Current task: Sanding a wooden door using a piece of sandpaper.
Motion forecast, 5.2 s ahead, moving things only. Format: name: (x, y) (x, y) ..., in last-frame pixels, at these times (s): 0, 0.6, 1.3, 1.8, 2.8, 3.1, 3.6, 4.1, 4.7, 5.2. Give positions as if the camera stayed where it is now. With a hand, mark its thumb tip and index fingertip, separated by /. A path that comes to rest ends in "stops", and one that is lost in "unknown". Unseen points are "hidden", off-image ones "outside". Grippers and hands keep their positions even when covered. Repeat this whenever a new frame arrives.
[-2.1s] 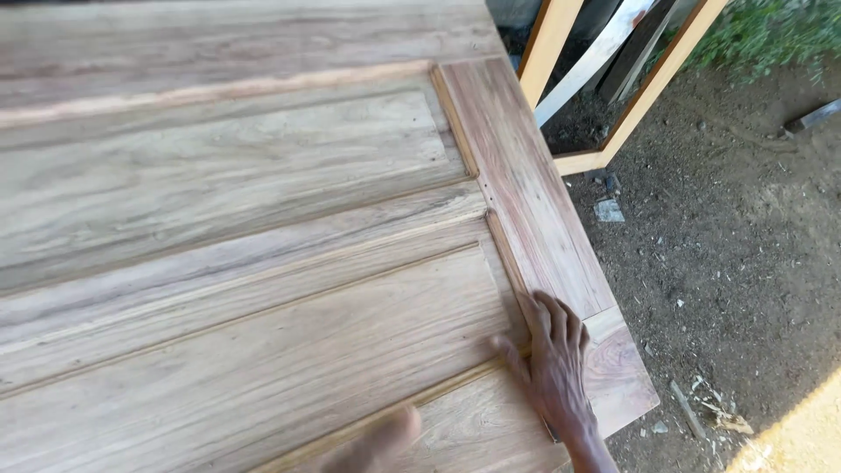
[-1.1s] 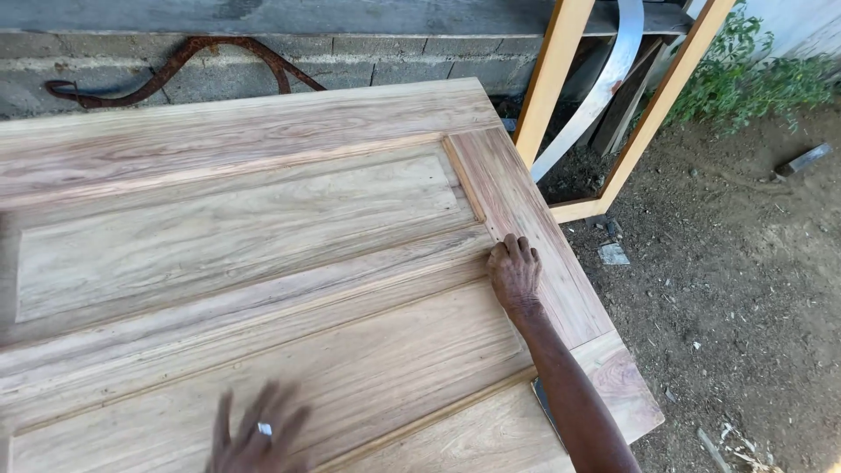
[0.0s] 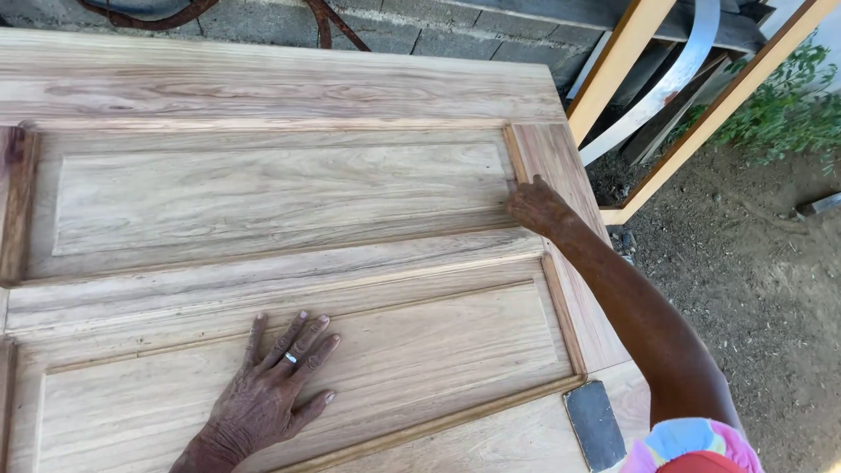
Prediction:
dark gray sandpaper pad: (594, 424) (594, 424) (594, 424) outside (445, 452) (559, 387) outside outside outside outside
left hand: (331, 395)/(332, 335) (336, 394)/(334, 334) (334, 389)/(336, 328) (331, 383)/(335, 328) (311, 368)/(314, 327) (303, 368)/(303, 330) (278, 364)/(271, 330) outside outside outside
right hand: (524, 211)/(526, 214) (543, 214)/(543, 210) (595, 373)/(620, 335) (429, 468)/(433, 425) (408, 443)/(429, 396) (530, 369)/(563, 335) outside (459, 457)/(464, 425) outside outside

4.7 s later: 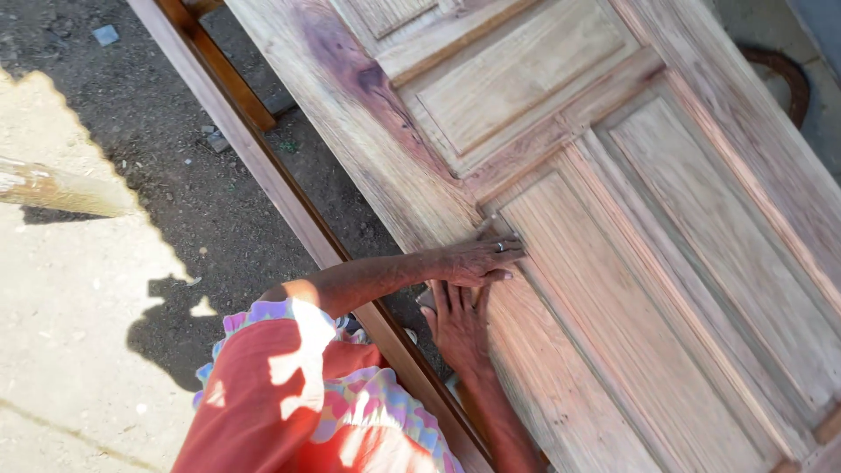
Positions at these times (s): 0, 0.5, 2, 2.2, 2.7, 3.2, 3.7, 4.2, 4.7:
dark gray sandpaper pad: (436, 300) outside (447, 268) (411, 224) (604, 447) outside (559, 401) (468, 264) (569, 386)
left hand: (508, 276)/(523, 250) (492, 258)/(490, 220) (399, 289)/(358, 279) (400, 292)/(357, 282) (401, 271)/(352, 264) (398, 265)/(348, 258) (398, 268)/(349, 261) (407, 272)/(359, 263) (407, 267)/(359, 260)
right hand: (427, 315)/(442, 279) outside/(593, 462) (439, 271)/(447, 234) (408, 233)/(416, 195) (590, 448)/(608, 408) outside/(632, 448) (544, 401)/(558, 363) (458, 270)/(466, 230) (555, 398)/(566, 354)

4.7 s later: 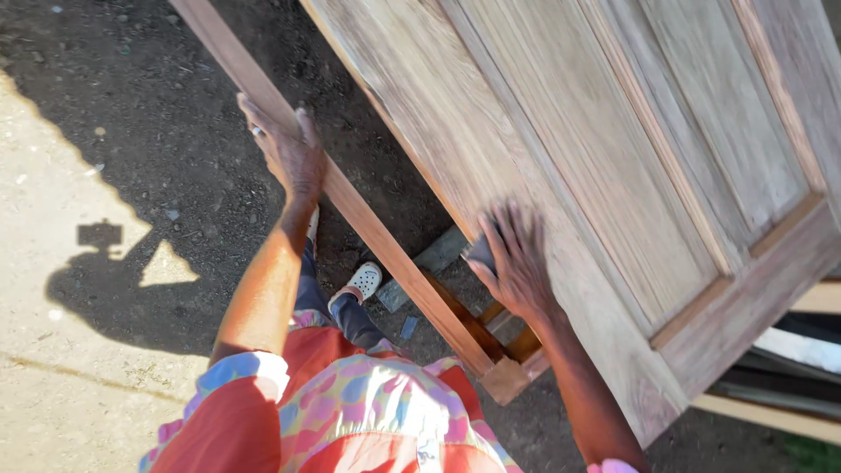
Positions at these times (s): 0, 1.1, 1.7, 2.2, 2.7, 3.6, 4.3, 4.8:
dark gray sandpaper pad: (486, 252) (502, 273) (374, 73) (555, 323) (590, 376) (656, 379) (607, 363) (523, 303)
left hand: (307, 114)/(237, 97) (302, 116)/(233, 94) (311, 116)/(241, 97) (307, 79)/(256, 70) (309, 76)/(270, 71) (469, 248)/(412, 246) (460, 266)/(404, 266) (517, 384)/(450, 389)
right hand: (472, 266)/(487, 219) (484, 281)/(513, 241) (360, 89)/(391, 36) (532, 326)/(578, 292) (566, 376)/(613, 349) (633, 387)/(668, 343) (588, 363)/(622, 327) (507, 313)/(526, 276)

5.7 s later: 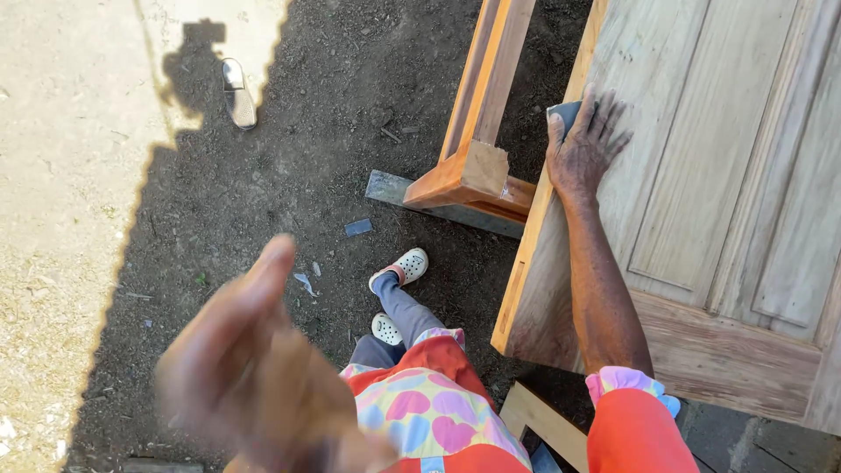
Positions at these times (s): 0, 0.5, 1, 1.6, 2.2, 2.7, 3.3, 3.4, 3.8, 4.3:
dark gray sandpaper pad: (566, 118) (498, 308) (539, 122) (526, 292) (563, 94) (557, 90) (588, 207) (593, 156) (626, 18) (538, 244)
left hand: (424, 290)/(336, 216) (507, 382)/(482, 318) (516, 342)/(499, 307) (524, 337)/(508, 292) (522, 323)/(501, 292) (500, 297)/(492, 280) (492, 301)/(488, 283) stops
right hand: (551, 121)/(591, 91) (493, 311)/(508, 265) (529, 123)/(560, 77) (523, 287)/(545, 243) (553, 99)/(581, 53) (557, 99)/(577, 53) (580, 210)/(582, 165) (589, 164)/(590, 119) (614, 24)/outside (533, 249)/(537, 196)

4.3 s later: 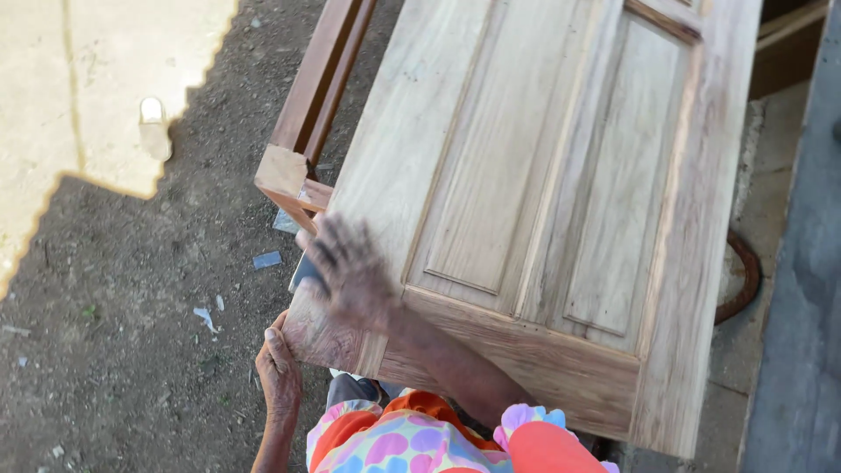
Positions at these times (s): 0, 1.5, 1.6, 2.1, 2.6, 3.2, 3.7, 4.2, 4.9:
dark gray sandpaper pad: (313, 271) (367, 155) (361, 156) (336, 348) (382, 158) (349, 282) (325, 267) (449, 394) (561, 391)
left hand: (273, 328)/(292, 312) (270, 336)/(296, 316) (267, 339)/(293, 318) (268, 348)/(272, 332) (275, 355)/(279, 343) (265, 362)/(278, 339) (267, 357)/(278, 338) (261, 364)/(275, 348) (250, 372)/(260, 350)
right hand: (309, 276)/(311, 224) (347, 167)/(365, 122) (342, 176)/(362, 128) (340, 362)/(320, 322) (364, 174)/(377, 130) (347, 291)/(332, 248) (317, 276)/(316, 230) (440, 408)/(438, 367) (547, 394)/(572, 366)

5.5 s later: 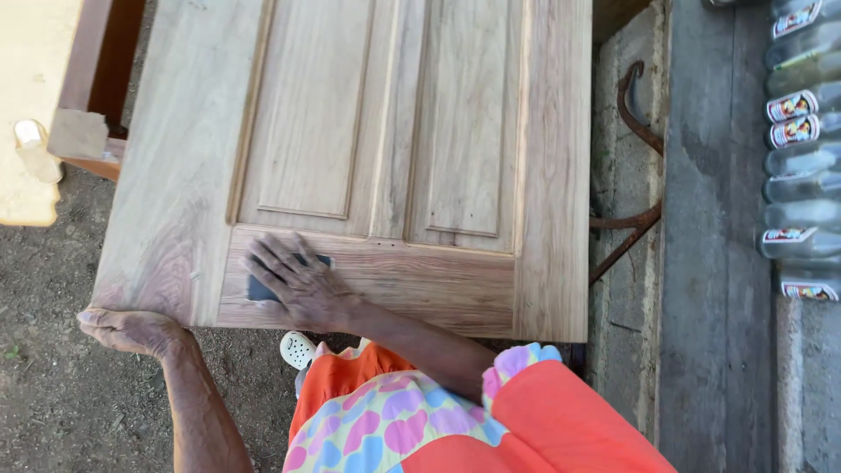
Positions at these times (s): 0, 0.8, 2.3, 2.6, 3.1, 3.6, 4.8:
dark gray sandpaper pad: (273, 281) (460, 281) (448, 301) (564, 259) (328, 287) (508, 278) (527, 280)
left hand: (78, 316)/(83, 307) (62, 332)/(51, 329) (61, 322)/(57, 318) (63, 317)/(61, 316) (59, 323)/(62, 320) (59, 321)/(70, 310) (66, 324)/(91, 313)
right hand: (263, 306)/(253, 256) (444, 288)/(457, 245) (434, 318)/(439, 269) (537, 266)/(567, 236) (316, 310)/(319, 256) (482, 288)/(503, 246) (511, 283)/(546, 252)

